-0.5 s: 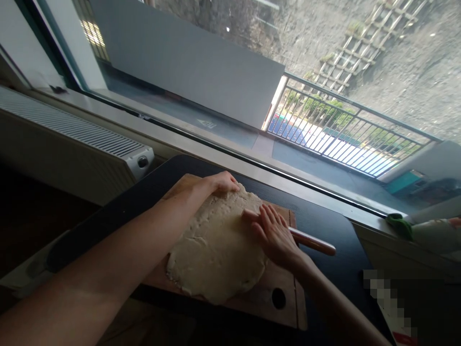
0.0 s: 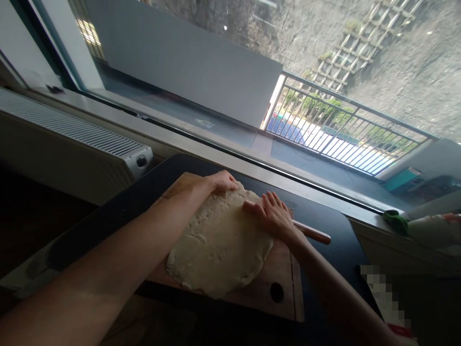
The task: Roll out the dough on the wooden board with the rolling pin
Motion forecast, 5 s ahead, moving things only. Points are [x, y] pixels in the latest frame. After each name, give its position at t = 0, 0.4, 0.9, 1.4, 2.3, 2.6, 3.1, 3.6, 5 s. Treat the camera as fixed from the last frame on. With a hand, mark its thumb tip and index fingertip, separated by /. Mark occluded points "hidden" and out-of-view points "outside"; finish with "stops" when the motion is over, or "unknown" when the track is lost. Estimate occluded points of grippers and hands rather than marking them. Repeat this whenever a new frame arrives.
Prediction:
wooden rolling pin: [285, 222] [285, 240] [301, 243] [300, 248] [310, 258] [305, 257] [314, 261] [304, 270] [305, 293]
left hand: [238, 192]/[237, 192] [237, 192]/[237, 193] [237, 192]/[238, 192] [237, 192]/[238, 192] [238, 194]/[237, 194] [237, 194]/[237, 194] [237, 194]/[237, 193] [237, 193]/[237, 194] [274, 244]/[268, 249]
right hand: [258, 208]/[264, 198] [265, 247]/[257, 224] [278, 230]/[270, 212] [278, 237]/[268, 215] [282, 239]/[269, 217] [280, 238]/[263, 213] [283, 240]/[269, 217] [272, 241]/[268, 226] [271, 243]/[272, 240]

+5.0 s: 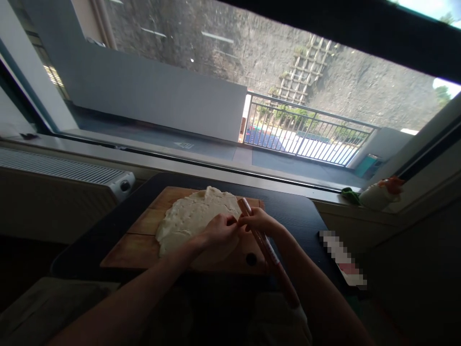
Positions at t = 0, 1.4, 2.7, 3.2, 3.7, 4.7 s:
wooden rolling pin: [268, 252] [278, 237] [270, 246] [281, 236] [268, 237] [255, 216]
left hand: [241, 223]/[240, 230] [210, 226]/[214, 218] [217, 192]/[214, 193] [220, 181]/[217, 186] unknown
right hand: [240, 223]/[241, 221] [250, 213]/[255, 208] [234, 227]/[237, 211] [258, 226]/[256, 221] [250, 224]/[253, 223] [225, 210]/[224, 204]

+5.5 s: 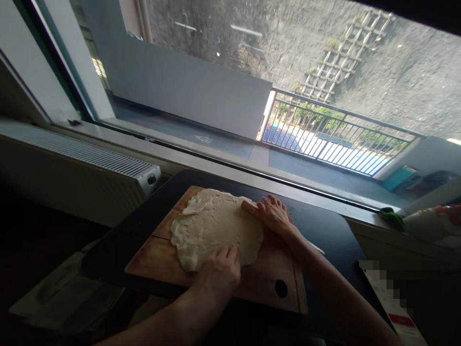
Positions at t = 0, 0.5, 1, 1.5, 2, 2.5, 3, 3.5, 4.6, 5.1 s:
wooden rolling pin: [282, 230] [283, 244] [281, 235] [260, 227] [227, 239] [223, 227] [219, 209] [215, 203] [223, 207] [220, 221]
flat sheet of dough: [217, 230] [222, 232] [232, 257] [227, 257] [231, 263] [230, 260] [228, 257] [226, 253] stops
left hand: [232, 264]/[239, 260] [242, 255]/[244, 260] [225, 254]/[223, 234] [196, 223]/[194, 223] [217, 221]/[217, 205] [207, 226]/[206, 205] [201, 206]/[197, 190] [198, 191]/[196, 183] [209, 201]/[208, 189] [207, 216]/[208, 200]
right hand: [261, 204]/[263, 200] [286, 252]/[285, 248] [289, 245]/[284, 239] [266, 236]/[262, 230] [238, 223]/[237, 218] [238, 221]/[235, 211] [232, 196]/[230, 195] [229, 183]/[230, 184] [239, 200]/[242, 191] [237, 219]/[239, 203]

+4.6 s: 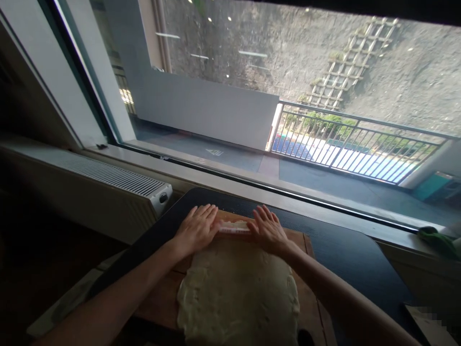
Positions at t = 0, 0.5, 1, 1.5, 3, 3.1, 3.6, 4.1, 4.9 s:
wooden rolling pin: [235, 231] [232, 248] [238, 261] [288, 263] [311, 263] [313, 266] [314, 265] [326, 265] [348, 296]
flat sheet of dough: [238, 286] [240, 290] [243, 299] [241, 297] [240, 291] [241, 294] [243, 296] [239, 288] [241, 295]
left hand: [220, 225]/[218, 211] [217, 243]/[218, 223] [214, 266]/[220, 244] [217, 243]/[224, 231] [237, 233]/[238, 232] [238, 232]/[240, 230] [254, 249]/[258, 243] [217, 251]/[222, 231] [236, 232]/[227, 235]
right hand: [251, 224]/[254, 212] [251, 247]/[251, 226] [259, 269]/[254, 241] [283, 260]/[270, 238] [304, 262]/[297, 241] [306, 263]/[298, 240] [303, 262]/[297, 243] [318, 264]/[314, 253] [293, 244]/[291, 240]

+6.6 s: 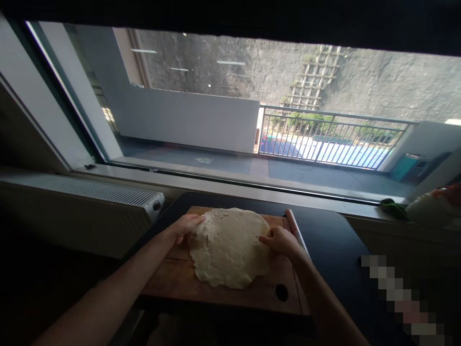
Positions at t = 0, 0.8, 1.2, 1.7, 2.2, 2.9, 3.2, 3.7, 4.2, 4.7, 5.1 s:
wooden rolling pin: [304, 250] [304, 250] [304, 250] [304, 250] [305, 250] [278, 237] stops
flat sheet of dough: [229, 247] [234, 254] stops
left hand: [209, 217]/[206, 224] [197, 229]/[196, 220] [228, 237]/[230, 223] [235, 237]/[233, 220] [222, 234]/[224, 220] [204, 269]/[211, 245] [207, 285]/[214, 257] [217, 285]/[219, 256] [216, 277]/[215, 251] [214, 252]/[214, 235] [213, 243]/[210, 229]
right hand: [264, 238]/[272, 244] [249, 252]/[250, 234] [230, 267]/[233, 244] [273, 263]/[275, 244] [303, 255]/[301, 249] [280, 242]/[276, 236] stops

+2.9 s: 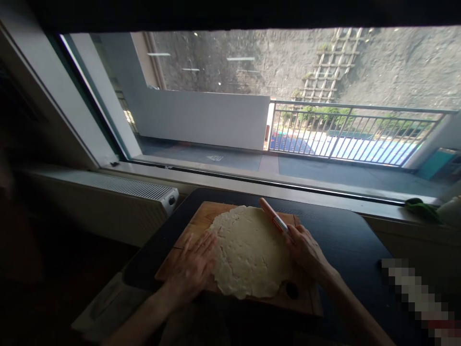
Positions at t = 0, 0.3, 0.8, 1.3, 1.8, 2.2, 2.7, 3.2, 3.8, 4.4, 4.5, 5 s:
wooden rolling pin: [287, 233] [287, 232] [288, 232] [287, 233] [287, 232] [288, 233] [288, 231] [272, 233] [248, 219] [252, 218] [274, 218] [290, 224]
left hand: [215, 260]/[221, 237] [217, 275]/[224, 250] [227, 276]/[229, 248] [226, 268]/[225, 243] [224, 244]/[224, 228] [223, 235]/[220, 222] [228, 244]/[225, 225] [223, 228]/[219, 212] [235, 208]/[232, 198] [228, 202]/[231, 197] [230, 202]/[233, 197] [242, 213]/[245, 208]
right hand: [290, 238]/[285, 232] [290, 239]/[285, 234] [289, 239]/[284, 233] [289, 239]/[284, 233] [289, 239]/[284, 232] [289, 240]/[284, 233] [289, 239]/[284, 232] [279, 237]/[268, 227] [255, 215]/[257, 206] [275, 226]/[268, 221] [286, 224]/[277, 219] [292, 231]/[288, 226]

